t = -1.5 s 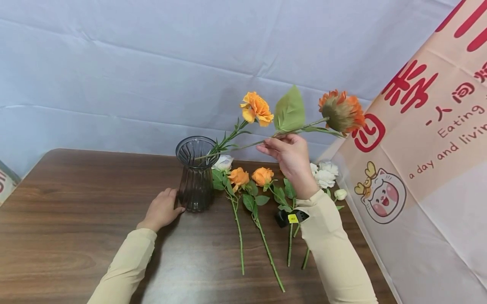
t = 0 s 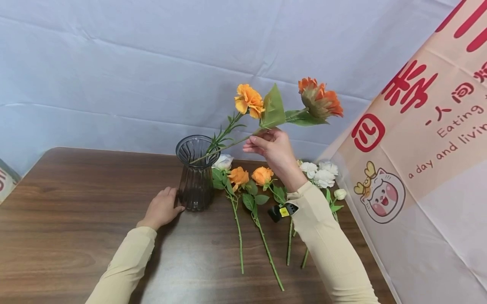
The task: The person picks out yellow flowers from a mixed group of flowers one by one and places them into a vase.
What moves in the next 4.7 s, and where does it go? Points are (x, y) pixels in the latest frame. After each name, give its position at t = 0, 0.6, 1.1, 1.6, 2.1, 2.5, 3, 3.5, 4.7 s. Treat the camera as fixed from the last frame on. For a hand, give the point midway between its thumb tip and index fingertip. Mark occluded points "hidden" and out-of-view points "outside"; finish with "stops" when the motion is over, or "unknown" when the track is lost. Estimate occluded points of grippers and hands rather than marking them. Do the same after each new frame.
orange sunflower: (300, 113) (289, 108) (280, 109) (269, 107) (260, 110) (254, 108) (244, 108) (239, 116) (232, 130)
right hand: (255, 136) (248, 134) (242, 138) (234, 139) (228, 142) (225, 143) (221, 145) (221, 150) (235, 157)

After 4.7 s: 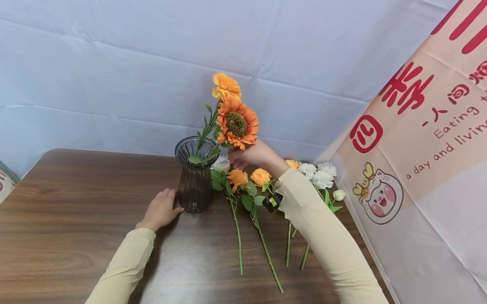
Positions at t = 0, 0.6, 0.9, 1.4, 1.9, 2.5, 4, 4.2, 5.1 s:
yellow-orange rose: (270, 191) (270, 191) (270, 191) (270, 191) (270, 191) (270, 191) (285, 205) stops
right hand: (234, 158) (244, 161) (252, 165) (264, 172) (277, 185) (292, 198) (302, 219) stops

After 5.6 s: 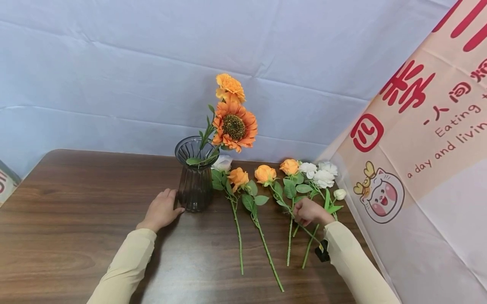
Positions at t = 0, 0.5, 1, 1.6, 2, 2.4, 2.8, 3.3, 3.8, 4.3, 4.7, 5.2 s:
yellow-orange rose: (285, 206) (286, 206) (285, 206) (285, 205) (282, 204) (282, 202) (279, 201) (279, 198) (279, 196) (279, 193) (280, 187) (283, 179)
right hand: (304, 219) (299, 218) (293, 215) (290, 214) (290, 210) (286, 208) (280, 207) (279, 203) (278, 201) (278, 198) (280, 191) (283, 183)

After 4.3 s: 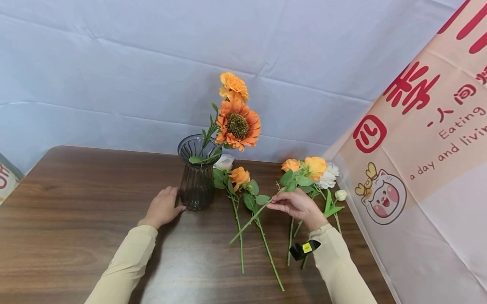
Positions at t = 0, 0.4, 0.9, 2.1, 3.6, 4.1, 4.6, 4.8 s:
yellow-orange rose: (281, 193) (282, 187) (285, 179) (289, 157) (289, 142) (288, 140) (285, 138) (284, 137)
right hand: (280, 197) (282, 190) (286, 182) (286, 160) (284, 144) (279, 141) (278, 138) (277, 134)

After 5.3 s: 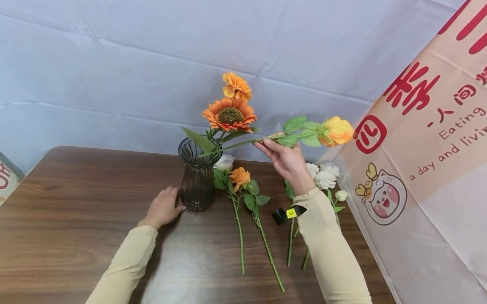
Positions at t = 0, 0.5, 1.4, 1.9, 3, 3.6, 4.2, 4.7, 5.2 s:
yellow-orange rose: (280, 136) (278, 134) (273, 131) (267, 131) (258, 130) (253, 131) stops
right hand: (272, 136) (268, 137) (259, 137) (253, 139) (239, 137) (233, 145) (227, 147) (226, 149) (232, 150)

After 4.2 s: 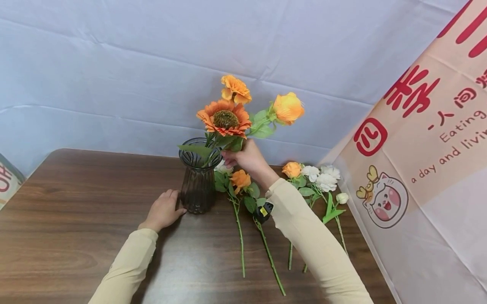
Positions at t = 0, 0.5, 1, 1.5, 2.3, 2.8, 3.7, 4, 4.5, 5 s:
orange rose: (295, 181) (295, 181) (295, 181) (295, 181) (295, 181) (295, 181) (295, 181) (295, 181) (295, 181) (293, 207)
right hand: (227, 149) (226, 151) (232, 153) (240, 157) (262, 168) (279, 176) (299, 195) (301, 202) (302, 210) (299, 212)

